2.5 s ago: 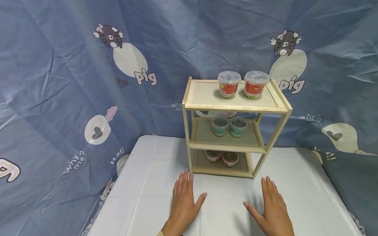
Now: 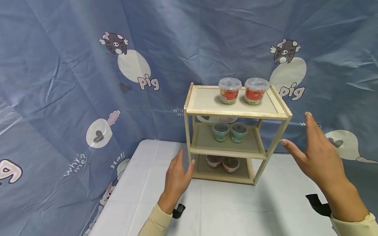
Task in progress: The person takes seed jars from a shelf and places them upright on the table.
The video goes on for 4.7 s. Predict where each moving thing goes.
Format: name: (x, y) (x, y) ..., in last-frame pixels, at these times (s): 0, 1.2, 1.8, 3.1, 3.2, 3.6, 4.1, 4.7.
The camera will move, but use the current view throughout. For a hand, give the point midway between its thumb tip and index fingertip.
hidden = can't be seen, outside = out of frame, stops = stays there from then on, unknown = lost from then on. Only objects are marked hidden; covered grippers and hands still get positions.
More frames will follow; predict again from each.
clear seed jar with red label: (256, 91) (256, 91) (256, 91) (254, 89) (254, 90) (254, 89) (254, 89) (261, 82)
left hand: (184, 154) (186, 148) stops
right hand: (292, 127) (277, 88) (264, 84) (251, 81) (251, 81) (251, 81) (249, 82) (254, 77)

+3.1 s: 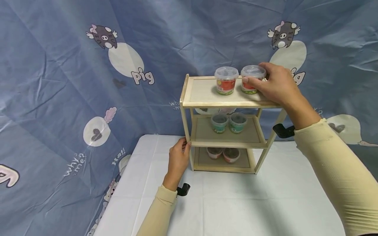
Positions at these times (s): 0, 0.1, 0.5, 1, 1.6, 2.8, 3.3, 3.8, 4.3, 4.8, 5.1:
clear seed jar with red label: (252, 79) (252, 79) (252, 79) (252, 78) (259, 71) (282, 82) (286, 93) (290, 106) (293, 121) (286, 136) (282, 150)
right hand: (248, 70) (248, 70) (248, 70) (247, 71) (251, 66) (274, 81) (277, 91) (281, 105) (285, 119) (280, 135) (277, 149)

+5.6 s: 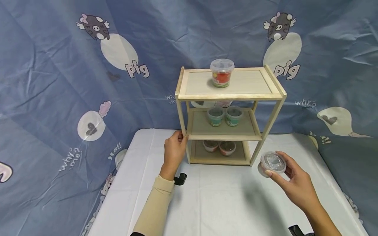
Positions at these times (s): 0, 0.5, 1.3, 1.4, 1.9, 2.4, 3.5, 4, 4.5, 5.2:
clear seed jar with red label: (272, 164) (274, 174) (272, 188) (272, 190) (273, 195) (274, 197) stops
right hand: (267, 161) (268, 170) (267, 185) (267, 187) (270, 192) (270, 194) (271, 195) (277, 179) (285, 164) (283, 140)

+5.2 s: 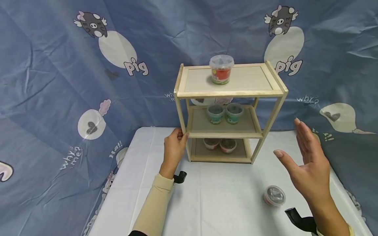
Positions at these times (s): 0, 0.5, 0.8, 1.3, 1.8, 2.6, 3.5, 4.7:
clear seed jar with red label: (221, 69) (221, 69) (221, 69) (221, 69) (221, 69) (221, 69) (221, 69) (227, 62)
right hand: (284, 138) (270, 123) (258, 110) (244, 85) (234, 65) (220, 61) (216, 64) (221, 59)

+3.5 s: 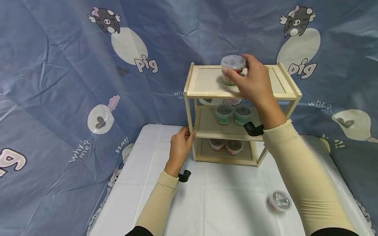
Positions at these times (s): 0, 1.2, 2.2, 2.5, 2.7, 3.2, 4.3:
clear seed jar with red label: (232, 69) (239, 63) (261, 105) (263, 124) (263, 136) (268, 155) (262, 179)
right hand: (229, 64) (234, 59) (259, 104) (261, 124) (261, 136) (266, 155) (259, 178)

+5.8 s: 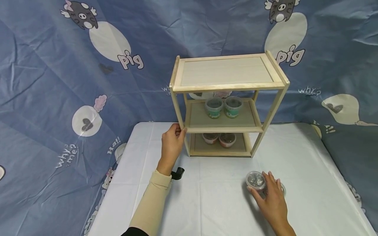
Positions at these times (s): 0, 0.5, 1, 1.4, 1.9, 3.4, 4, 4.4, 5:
right hand: (252, 181) (251, 181) (251, 182) (250, 183) (250, 182) (252, 190) (253, 189) (252, 183) (256, 168)

